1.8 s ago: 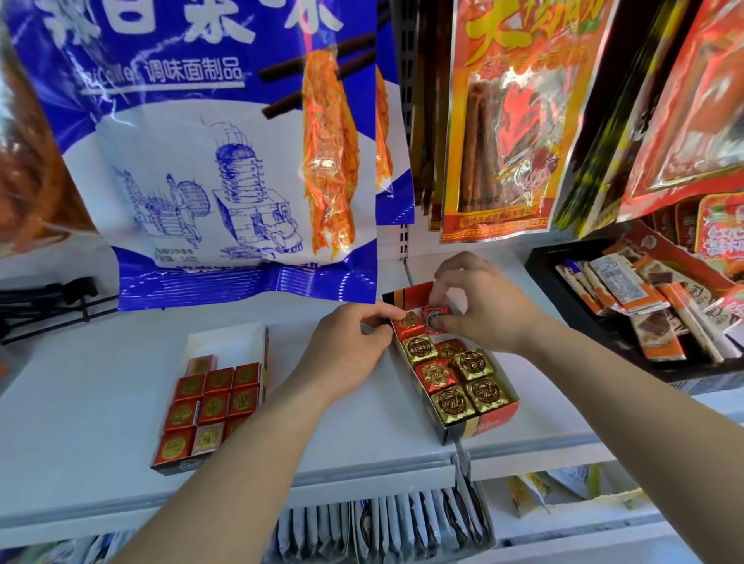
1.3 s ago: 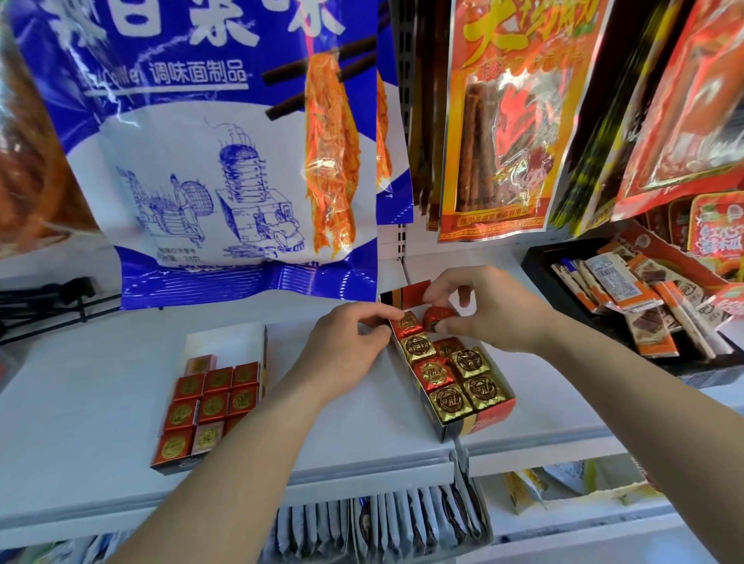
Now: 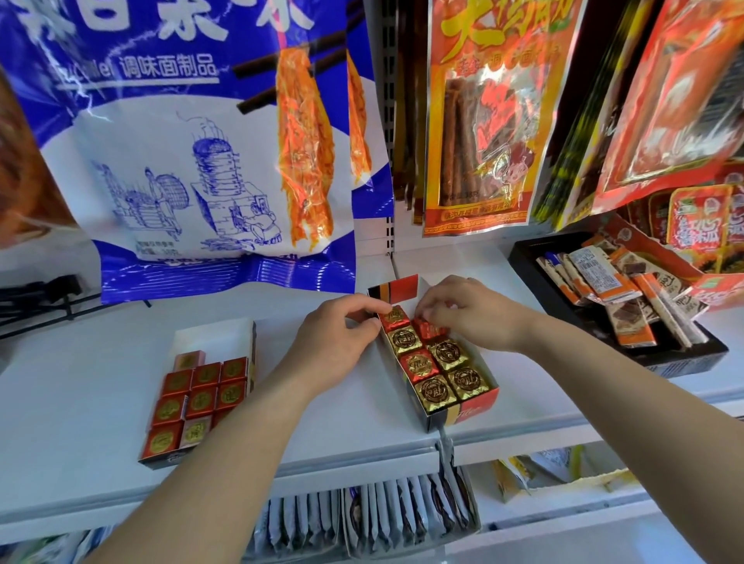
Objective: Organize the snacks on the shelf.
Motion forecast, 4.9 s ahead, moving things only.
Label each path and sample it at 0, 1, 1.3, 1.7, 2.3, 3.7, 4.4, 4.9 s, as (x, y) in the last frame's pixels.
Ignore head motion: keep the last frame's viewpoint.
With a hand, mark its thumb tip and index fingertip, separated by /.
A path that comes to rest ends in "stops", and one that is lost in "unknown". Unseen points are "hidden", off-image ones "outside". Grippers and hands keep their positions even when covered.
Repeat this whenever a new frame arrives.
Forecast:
red and black box of gold and red chocolates: (434, 363) (425, 367) (395, 376) (305, 386) (286, 376) stops
red foil-wrapped chocolate square: (429, 328) (312, 362) stops
black plastic tray: (616, 305) (616, 305) (616, 305) (616, 305) (616, 305) (504, 337) stops
stack of orange-tipped chocolate bars: hidden hidden hidden hidden hidden (485, 331) (442, 342) (444, 339)
left hand: (378, 314)/(392, 303) (385, 357)/(399, 326) (302, 355)/(307, 325) (206, 419)/(182, 365) (490, 373)/(468, 319) (491, 359)/(475, 352) (431, 338)/(442, 328) (428, 333)/(434, 320)
right hand: (422, 310)/(414, 320) (449, 347)/(441, 303) (408, 364)/(411, 311) (309, 375)/(328, 323) (554, 346)/(553, 310) (524, 361)/(534, 336) (516, 367)/(526, 327) (523, 352)/(519, 344)

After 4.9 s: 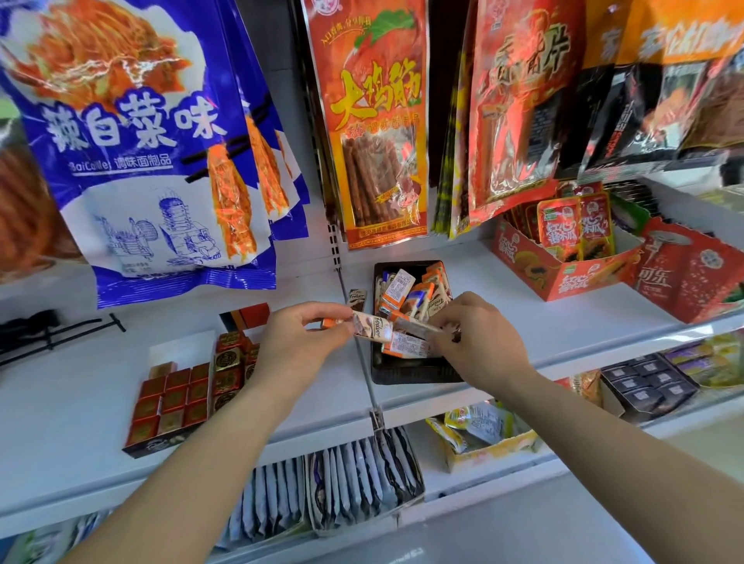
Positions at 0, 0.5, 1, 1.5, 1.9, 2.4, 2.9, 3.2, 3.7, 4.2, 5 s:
stack of orange-tipped chocolate bars: (363, 326) (376, 322) (394, 317) (352, 322) (361, 324) (388, 327) (398, 321) (410, 320) (434, 326) (427, 345) (422, 349)
left hand: (351, 322)/(354, 312) (364, 329)/(361, 304) (376, 316)/(376, 304) (340, 320)/(340, 308) (345, 323)/(351, 309) (371, 328)/(374, 311) (379, 333)/(378, 313) (390, 336)/(399, 302) (401, 337)/(400, 305) (380, 353)/(375, 330) (387, 350)/(380, 328)
right hand: (429, 333)/(427, 327) (411, 328)/(413, 311) (404, 317)/(404, 296) (396, 345)/(395, 326) (411, 301)/(415, 295) (412, 324)/(394, 302) (404, 331)/(403, 303) (420, 310)/(418, 301) (447, 315)/(450, 317) (437, 333)/(454, 339) (445, 332)/(449, 335)

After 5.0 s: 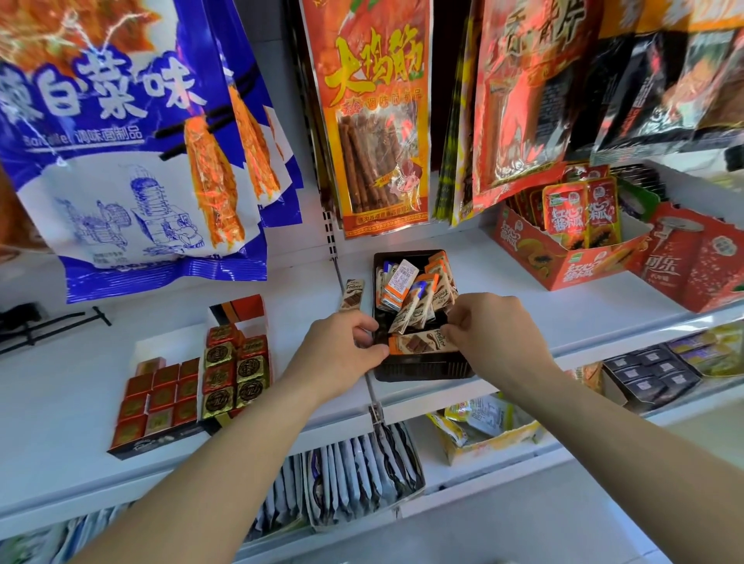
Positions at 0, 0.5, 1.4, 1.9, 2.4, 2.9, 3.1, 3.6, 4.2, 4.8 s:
stack of orange-tipped chocolate bars: hidden hidden (466, 273) (438, 277) (405, 278) (384, 282) (384, 283) (412, 291) (433, 293) (477, 297)
left hand: (386, 343)/(379, 320) (397, 284)/(382, 280) (406, 283)/(392, 272) (383, 275)/(383, 269) (400, 286)/(396, 267) (370, 286)/(372, 273) (371, 287)/(372, 275) (396, 291)/(396, 274) (408, 298)/(420, 274) (444, 314)/(410, 280)
right hand: (447, 324)/(451, 327) (450, 301)/(455, 307) (481, 270)/(484, 250) (463, 267)/(464, 253) (438, 268)/(442, 282) (432, 298)/(456, 294) (449, 288)/(453, 292) (472, 264)/(463, 270) (456, 276)/(444, 279) (498, 279)/(494, 290)

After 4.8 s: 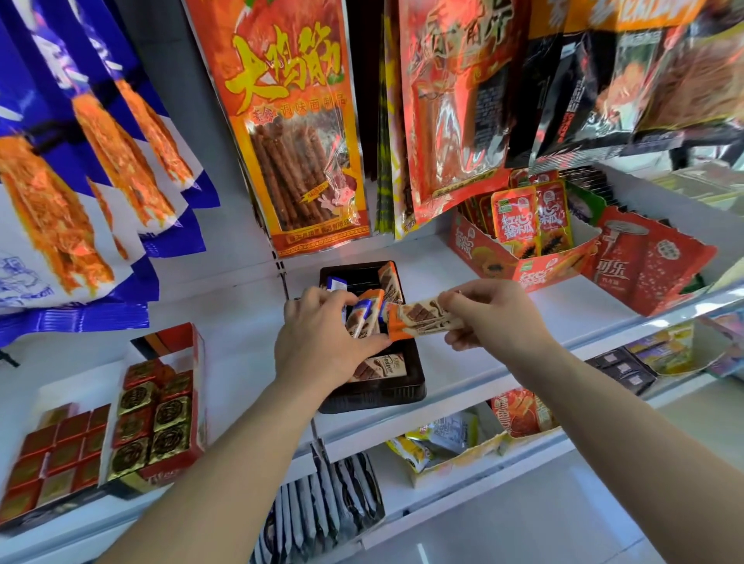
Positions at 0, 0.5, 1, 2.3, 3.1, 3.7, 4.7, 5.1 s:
stack of orange-tipped chocolate bars: (423, 316) (392, 335) (353, 343) stops
blue-tipped chocolate bar: hidden (374, 314) (374, 314) (374, 314) (412, 302) (364, 314) (342, 321) (323, 337)
blue-tipped chocolate bar: hidden hidden (334, 306) (333, 311) (343, 326) (309, 328) (312, 312) (337, 328)
left hand: (391, 335)/(356, 298) (365, 317)/(349, 297) (350, 311)/(340, 295) (348, 315)/(339, 294) (355, 336)/(349, 306) (321, 348)/(314, 314) (309, 316)/(308, 299) (348, 335)/(357, 313)
right hand: (444, 296)/(442, 308) (400, 306)/(413, 322) (364, 316)/(387, 335) (379, 359)/(376, 341) (432, 302)/(434, 283) (403, 291)/(401, 296) (376, 287)/(376, 292) (352, 305)/(362, 302)

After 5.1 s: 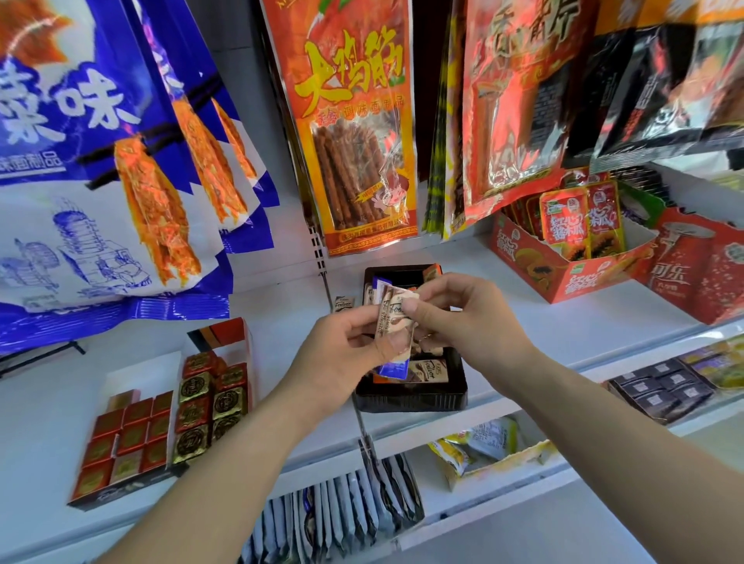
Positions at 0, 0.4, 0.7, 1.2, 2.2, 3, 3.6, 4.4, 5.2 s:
blue-tipped chocolate bar: (398, 331) (439, 306) (446, 310) (441, 301) (423, 319) (427, 317) (482, 293) (445, 307) (407, 310)
blue-tipped chocolate bar: (380, 286) (380, 286) (383, 289) (387, 297) (384, 316) (422, 323) hidden hidden hidden
orange-tipped chocolate bar with white label: hidden hidden hidden hidden hidden hidden (415, 308) (374, 297) (332, 295)
orange-tipped chocolate bar: hidden hidden hidden hidden hidden hidden hidden (404, 299) (365, 291)
left hand: (402, 333)/(410, 312) (367, 303)/(367, 295) (386, 302)/(365, 301) (366, 307)/(359, 295) (369, 305)/(363, 288) (413, 326)/(407, 300) (440, 322)/(407, 291) (384, 303)/(376, 277) (341, 299)/(336, 277)
right hand: (405, 304)/(414, 301) (448, 287)/(452, 293) (454, 289)/(459, 297) (453, 276)/(457, 287) (432, 296)/(428, 295) (433, 301)/(432, 300) (495, 283)/(496, 282) (453, 294)/(461, 303) (429, 288)/(433, 300)

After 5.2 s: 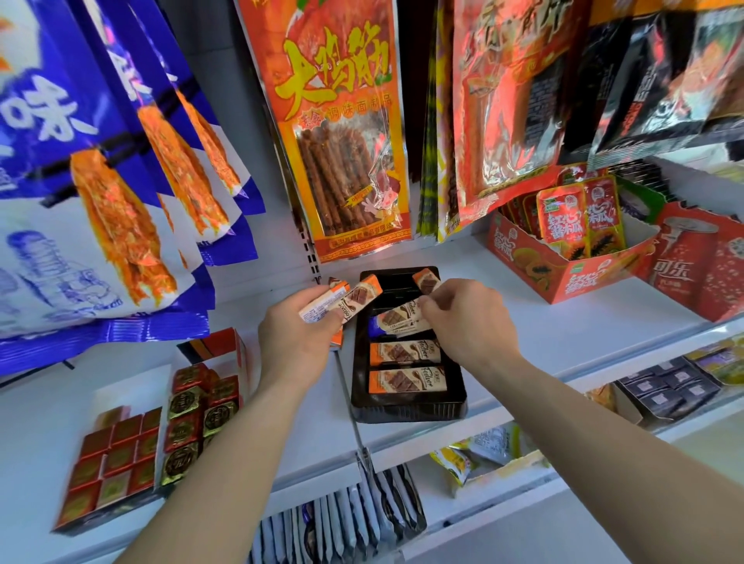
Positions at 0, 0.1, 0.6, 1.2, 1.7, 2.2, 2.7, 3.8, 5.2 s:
blue-tipped chocolate bar: (401, 319) (399, 321) (398, 323) (374, 330) (374, 330) (374, 330) (374, 330) (374, 330) hidden
orange-tipped chocolate bar with white label: (324, 302) (327, 302) (330, 304) (375, 304) (403, 359) stops
orange-tipped chocolate bar: (358, 298) (361, 298) (364, 299) (410, 308) (433, 306) (353, 316) (369, 321) (353, 329) (377, 324)
orange-tipped chocolate bar: (427, 280) (427, 280) (427, 280) (427, 280) (427, 280) (423, 285) (442, 278) (351, 334) (373, 331)
left hand: (334, 306)/(329, 283) (338, 306)/(333, 283) (343, 308)/(337, 284) (386, 316)/(383, 285) (394, 319)/(394, 302) (339, 313)/(350, 303) (355, 319)/(348, 305) (354, 320)/(354, 296) (371, 311)/(377, 289)
right hand: (425, 293)/(429, 305) (425, 294)/(429, 301) (420, 319)/(418, 305) (427, 292)/(428, 265) (458, 291)/(452, 290) (430, 282)/(448, 299) (467, 282)/(462, 288) (441, 275)/(438, 287) (386, 303)/(400, 302)

